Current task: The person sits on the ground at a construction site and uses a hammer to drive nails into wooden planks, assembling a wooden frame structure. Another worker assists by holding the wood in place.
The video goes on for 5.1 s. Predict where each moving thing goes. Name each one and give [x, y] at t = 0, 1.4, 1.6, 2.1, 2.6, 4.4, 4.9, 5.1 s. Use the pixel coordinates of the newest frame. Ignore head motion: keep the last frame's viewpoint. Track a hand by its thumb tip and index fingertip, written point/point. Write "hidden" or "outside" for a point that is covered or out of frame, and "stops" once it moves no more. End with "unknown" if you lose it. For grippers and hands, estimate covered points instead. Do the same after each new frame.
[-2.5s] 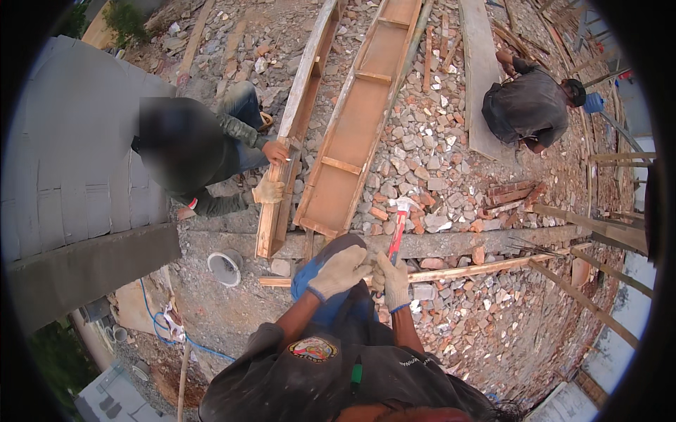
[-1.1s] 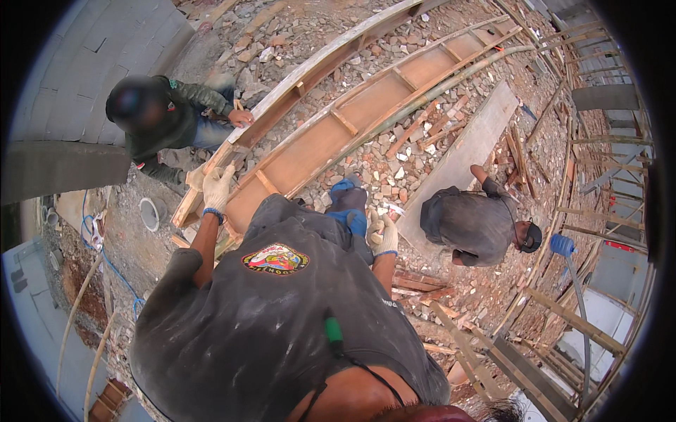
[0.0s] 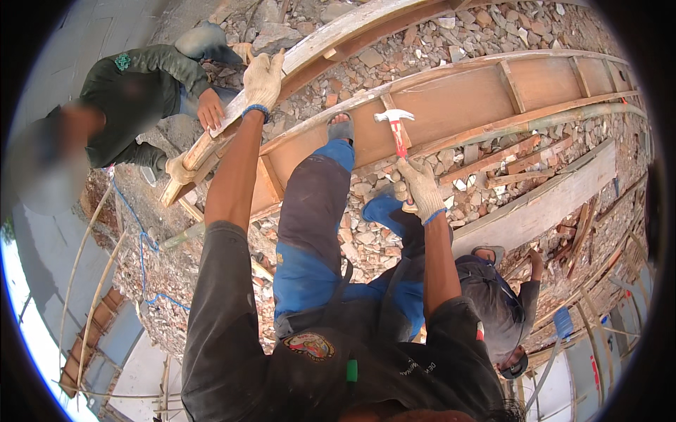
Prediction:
red-handled claw hammer: [397, 133] [370, 101] [388, 110] [386, 66] [343, 38] [372, 78] [347, 34] [343, 20]
left hand: [282, 54]/[269, 67] [325, 27]/[320, 25] [325, 26]/[320, 25] [327, 26]/[319, 23] [333, 28]/[320, 33] [340, 55]/[312, 40] [339, 50]/[313, 35] [340, 49]/[313, 34]
right hand: [399, 161]/[396, 166] [369, 113]/[366, 116] [385, 121]/[383, 120] [381, 95]/[382, 98] [356, 66]/[360, 49] [366, 104]/[369, 107] [354, 58]/[365, 52] [352, 52]/[365, 45]

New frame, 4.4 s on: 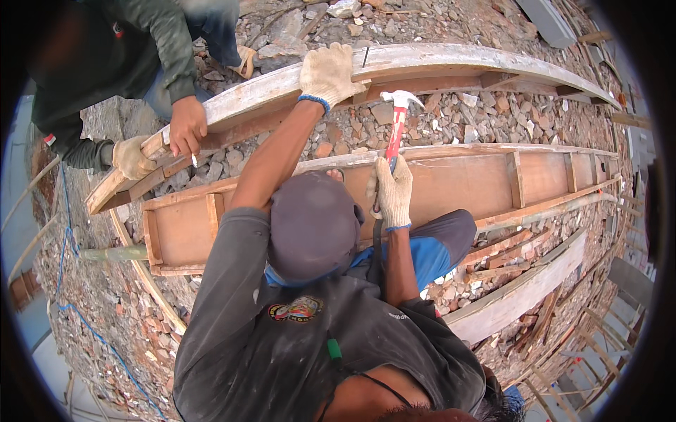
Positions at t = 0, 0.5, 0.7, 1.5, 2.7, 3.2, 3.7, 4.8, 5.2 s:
red-handled claw hammer: [397, 129] [404, 58] [419, 35] [417, 39] [406, 61] [414, 58] [445, 18] [405, 75] [411, 81]
right hand: [380, 160]/[380, 165] [402, 91]/[413, 91] [414, 79]/[427, 79] [424, 75]/[436, 81] [421, 80]/[437, 83] [415, 95]/[429, 99] [435, 73]/[447, 77] [416, 92]/[431, 99] [424, 95]/[430, 100]

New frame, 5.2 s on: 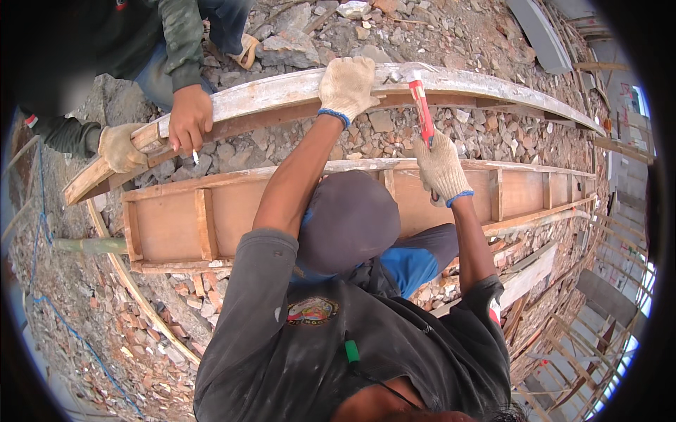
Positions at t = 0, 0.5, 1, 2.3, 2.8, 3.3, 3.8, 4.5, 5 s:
red-handled claw hammer: [421, 105] [422, 84] [504, 65] [380, 190] [380, 188] [380, 189] [387, 182] [425, 129] [412, 75]
left hand: [373, 98]/[357, 71] [368, 97]/[352, 71] [367, 102]/[349, 73] [348, 59]/[336, 40] [376, 60]/[363, 60] [375, 60]/[358, 61] [381, 61]/[355, 65] [378, 60]/[362, 63] [385, 66]/[369, 61]
right hand: [432, 121]/[436, 126] [425, 115]/[433, 117] [465, 104]/[464, 113] [365, 202]/[366, 213] [365, 202]/[366, 212] [364, 203]/[366, 212] [371, 196]/[371, 205] [408, 155]/[404, 167] [412, 103]/[424, 115]

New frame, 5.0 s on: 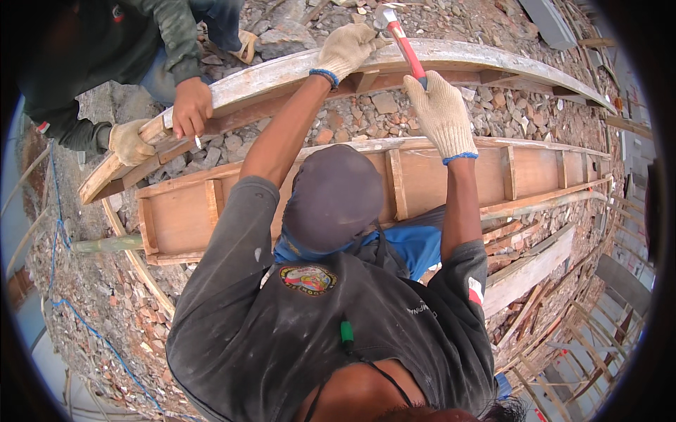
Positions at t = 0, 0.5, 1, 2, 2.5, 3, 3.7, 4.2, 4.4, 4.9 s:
red-handled claw hammer: [406, 49] [413, 46] [466, 34] [449, 46] [472, 5] [459, 23] [423, 53] [427, 42] hidden [519, 44]
left hand: [383, 46]/[368, 42] [381, 47]/[368, 48] [381, 49]/[367, 48] [372, 78]/[348, 50] [373, 78]/[349, 51] [378, 78]/[356, 47] [375, 80]/[348, 54] [372, 80]/[348, 54] [370, 81]/[346, 56] [377, 79]/[352, 56]
right hand: [408, 75]/[423, 88] [412, 73]/[426, 84] [427, 63]/[440, 73] [427, 74]/[430, 80] [436, 32]/[444, 54] [440, 49]/[443, 72] [421, 78]/[436, 93] [429, 66]/[440, 84] [489, 11]/[485, 38] [482, 42]/[473, 65]

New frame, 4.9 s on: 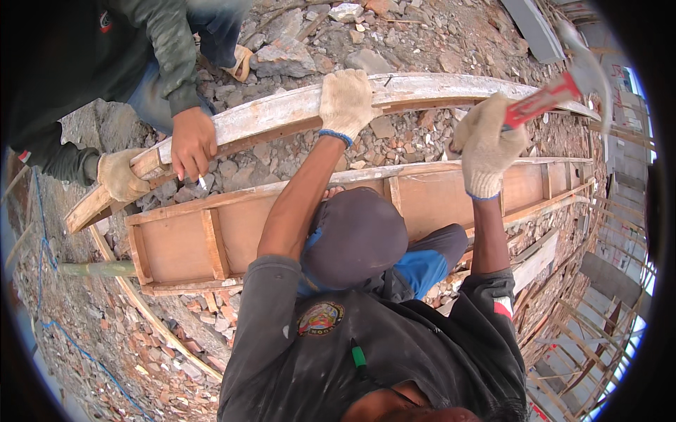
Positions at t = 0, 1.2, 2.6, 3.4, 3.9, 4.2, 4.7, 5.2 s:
red-handled claw hammer: [539, 103] [582, 136] [411, 126] [387, 194] stops
left hand: [379, 108]/[354, 84] [374, 110]/[348, 85] [368, 102]/[339, 74] [323, 159]/[327, 136] [288, 204]/[281, 188] [293, 210]/[284, 196] [298, 207]/[289, 195] [299, 205]/[289, 194]
right hand: [505, 98]/[491, 118] [627, 130]/[598, 147] [395, 152]/[397, 158] [377, 196]/[377, 199] [373, 190]/[374, 194] stops

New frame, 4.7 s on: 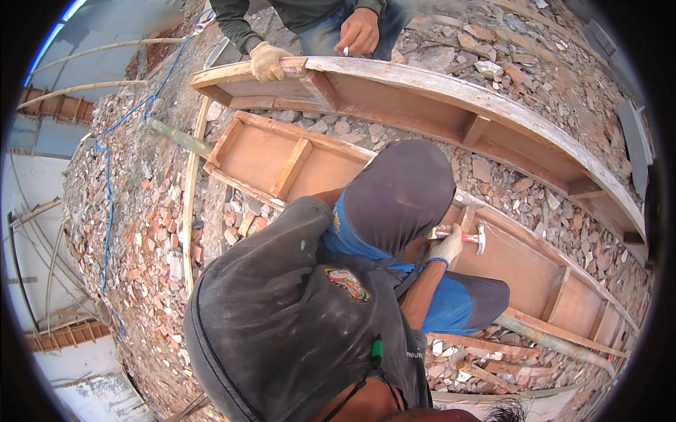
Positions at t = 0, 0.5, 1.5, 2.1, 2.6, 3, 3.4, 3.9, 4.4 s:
red-handled claw hammer: [464, 237] [464, 237] [466, 241] [466, 239] [471, 242] [480, 240] [511, 222] [471, 85] [441, 96]
left hand: [379, 199]/[379, 186] [381, 198]/[380, 186] [386, 194]/[382, 185] [280, 66]/[292, 73] [303, 58]/[303, 61] [291, 60]/[301, 63] [293, 151]/[286, 147] [309, 181]/[297, 159] [312, 180]/[301, 166]
right hand: [455, 224]/[452, 225] [455, 224]/[452, 225] [456, 227]/[453, 230] [453, 225]/[450, 228] [453, 228]/[449, 229] [458, 227]/[454, 227] [466, 223]/[467, 226] [456, 108]/[477, 91] [433, 114]/[456, 104]

